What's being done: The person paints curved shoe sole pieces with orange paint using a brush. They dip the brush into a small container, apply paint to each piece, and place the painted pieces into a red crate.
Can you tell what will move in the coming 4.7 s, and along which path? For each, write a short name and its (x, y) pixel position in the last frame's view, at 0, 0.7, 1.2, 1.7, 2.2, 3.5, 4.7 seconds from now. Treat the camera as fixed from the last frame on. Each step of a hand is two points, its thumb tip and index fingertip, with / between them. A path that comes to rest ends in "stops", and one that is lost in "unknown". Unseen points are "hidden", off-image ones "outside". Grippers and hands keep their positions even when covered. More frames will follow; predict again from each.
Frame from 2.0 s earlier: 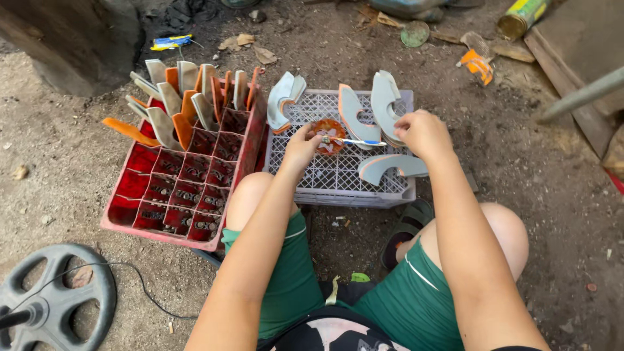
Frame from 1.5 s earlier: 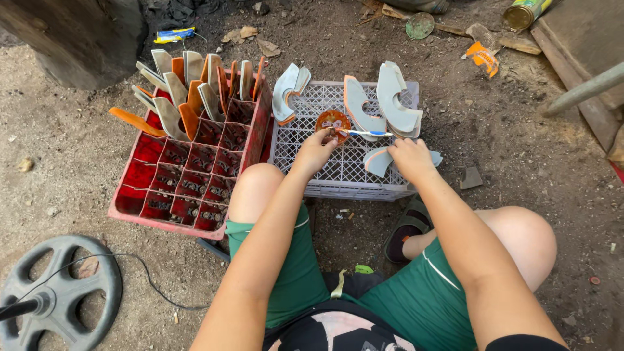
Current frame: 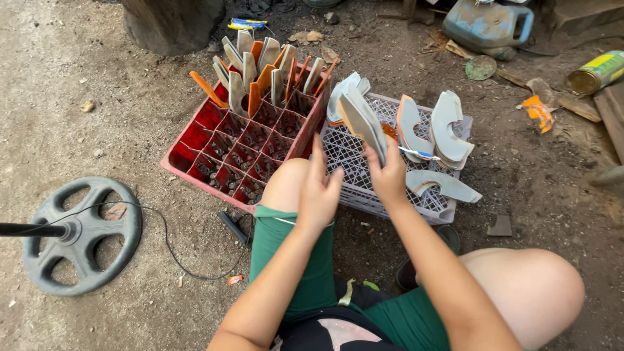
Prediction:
stack of curved grey sole pieces: (363, 124) (352, 133) (348, 138) (325, 135) (355, 135) (366, 131) (387, 115)
left hand: (341, 176)/(314, 141) (347, 123)/(348, 127) (335, 128)/(333, 121) (312, 118)/(297, 99) (345, 110)/(338, 105) (340, 97)/(365, 91) (391, 136)/(396, 134)
right hand: (369, 153)/(374, 142) (362, 148)/(358, 145) (356, 158)/(356, 151) (341, 177)/(349, 162) (374, 179)/(386, 128) (379, 171)/(381, 142) (376, 164)/(385, 143)

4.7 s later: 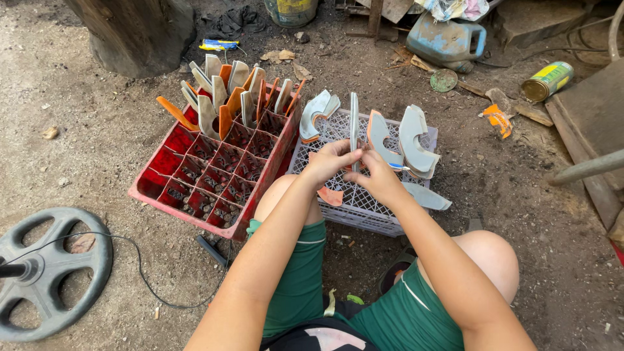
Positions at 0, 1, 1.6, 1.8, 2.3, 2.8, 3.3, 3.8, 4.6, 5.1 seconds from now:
stack of curved grey sole pieces: (354, 132) (358, 126) (353, 131) (351, 131) (350, 132) (343, 134) (346, 133) (357, 137) (361, 145) (359, 139)
blue and white toothbrush: (395, 166) (395, 166) (363, 156) (363, 153) (363, 151) (381, 137) (385, 139) (383, 144) (378, 143) (379, 149)
left hand: (359, 152)/(365, 148) (349, 154)/(343, 140) (348, 157)/(341, 139) (347, 158)/(339, 143) (344, 158)/(337, 146) (331, 153)/(331, 146) (331, 149)/(334, 143) (339, 156)/(343, 147) stops
right hand: (347, 179)/(354, 158) (381, 139)/(384, 138) (366, 172)/(377, 163) (370, 173)/(379, 161) (377, 163)/(379, 153) (392, 156)/(393, 147) (392, 158)/(390, 148) (390, 161)/(392, 156) (386, 158)/(386, 153) (385, 161)/(382, 154)

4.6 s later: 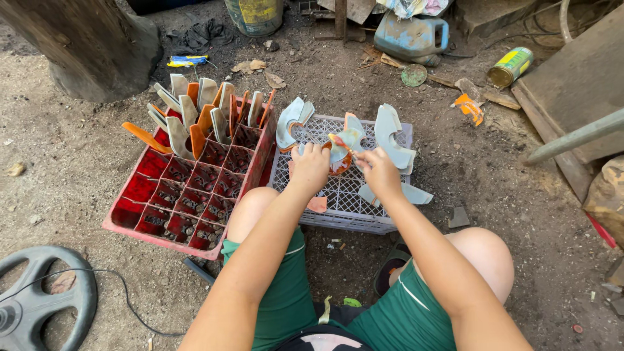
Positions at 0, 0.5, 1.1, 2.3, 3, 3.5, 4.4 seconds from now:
stack of curved grey sole pieces: (337, 148) (335, 142) (333, 141) (332, 135) (319, 133) (325, 134) (307, 128)
blue and white toothbrush: (348, 149) (346, 155) (368, 149) (361, 140) (357, 129) (361, 121) (354, 150)
left hand: (321, 164)/(324, 155) (319, 166)/(323, 151) (316, 165)/(320, 152) (315, 160)/(318, 148) (305, 128)/(322, 135) (310, 128)/(323, 141) (295, 124)/(309, 135)
right hand: (364, 158)/(363, 153) (363, 161)/(360, 155) (374, 158)/(375, 153) (364, 155)/(364, 150) (363, 145)/(362, 135) (358, 144)/(358, 138) (363, 155)/(362, 150)

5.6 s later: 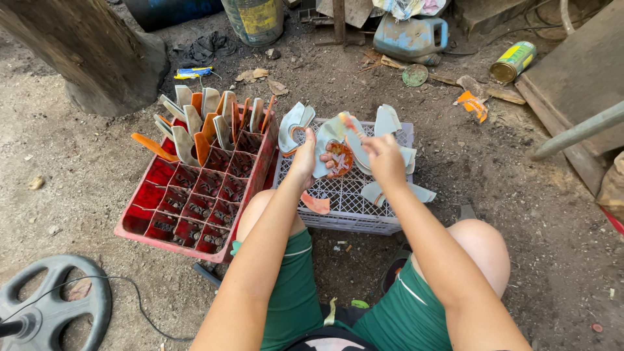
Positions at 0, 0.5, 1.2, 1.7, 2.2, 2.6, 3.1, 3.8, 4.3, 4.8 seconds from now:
stack of curved grey sole pieces: (326, 141) (318, 135) (323, 137) (315, 131) (315, 132) (325, 134) (328, 131) (312, 121) (319, 119) (304, 122)
blue and white toothbrush: (358, 134) (358, 140) (353, 142) (353, 146) (350, 142) (346, 148) (378, 125) (368, 122) (355, 130) (342, 136)
left hand: (305, 127)/(328, 147) (296, 125)/(320, 143) (305, 124)/(327, 147) (293, 125)/(317, 140) (291, 125)/(318, 140) (301, 126)/(327, 146) (304, 126)/(328, 147) (297, 126)/(324, 125) (300, 126)/(327, 131) (285, 129)/(314, 131)
right hand: (359, 151)/(359, 144) (369, 149)/(369, 140) (372, 148)/(370, 139) (357, 158)/(356, 149) (365, 151)/(365, 142) (362, 150)/(359, 141) (378, 137)/(380, 129) (359, 137)/(368, 136) (339, 147)/(338, 152) (330, 156)/(332, 164)

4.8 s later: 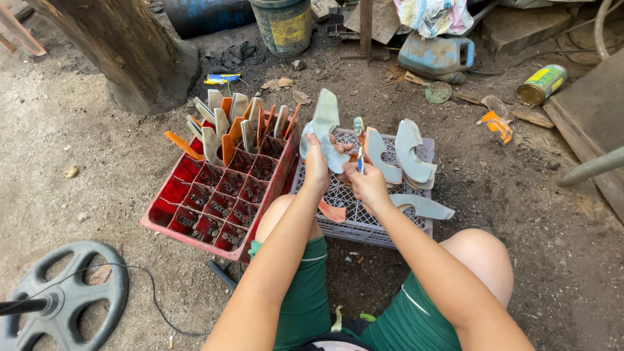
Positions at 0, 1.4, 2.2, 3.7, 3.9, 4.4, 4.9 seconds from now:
stack of curved grey sole pieces: (325, 130) (348, 123) (320, 132) (341, 135) (343, 140) (338, 130) (353, 124)
blue and white toothbrush: (361, 146) (367, 144) (371, 164) (368, 150) (376, 145) (400, 139) (397, 137)
left hand: (306, 135)/(334, 139) (329, 139)/(352, 142) (300, 139)/(326, 147) (320, 138)/(343, 151) (322, 139)/(344, 153) (315, 135)/(340, 146) (343, 135)/(366, 134)
right hand: (348, 164)/(349, 172) (350, 164)/(353, 171) (382, 174)/(378, 168) (381, 160)/(384, 155) (384, 159)/(387, 153) (398, 151)/(385, 158) (372, 149)/(374, 158)

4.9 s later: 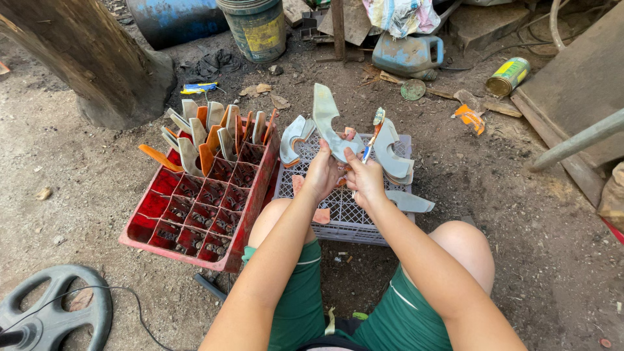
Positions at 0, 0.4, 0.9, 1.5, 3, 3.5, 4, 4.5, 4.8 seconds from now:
stack of curved grey sole pieces: (330, 127) (332, 126) (357, 143) (363, 177) (333, 160) (335, 162) (334, 167) (331, 162) (328, 158)
blue and white toothbrush: (373, 137) (384, 129) (401, 123) (383, 138) (357, 154) (350, 161) (353, 167) (368, 150) (367, 151)
left hand: (320, 139)/(343, 136) (327, 146)/(352, 159) (331, 170)/(336, 139) (338, 197)/(348, 174) (314, 171)/(317, 167) (314, 171)/(319, 167) (308, 176)/(318, 170) (307, 176)/(317, 167) (310, 178)/(314, 165)
right hand: (350, 150)/(353, 159) (358, 148)/(361, 153) (385, 149)/(390, 155) (378, 162)/(380, 168) (363, 170)/(365, 165) (366, 171)/(368, 167) (372, 170)/(372, 166) (377, 168)/(376, 162) (373, 166)/(374, 161)

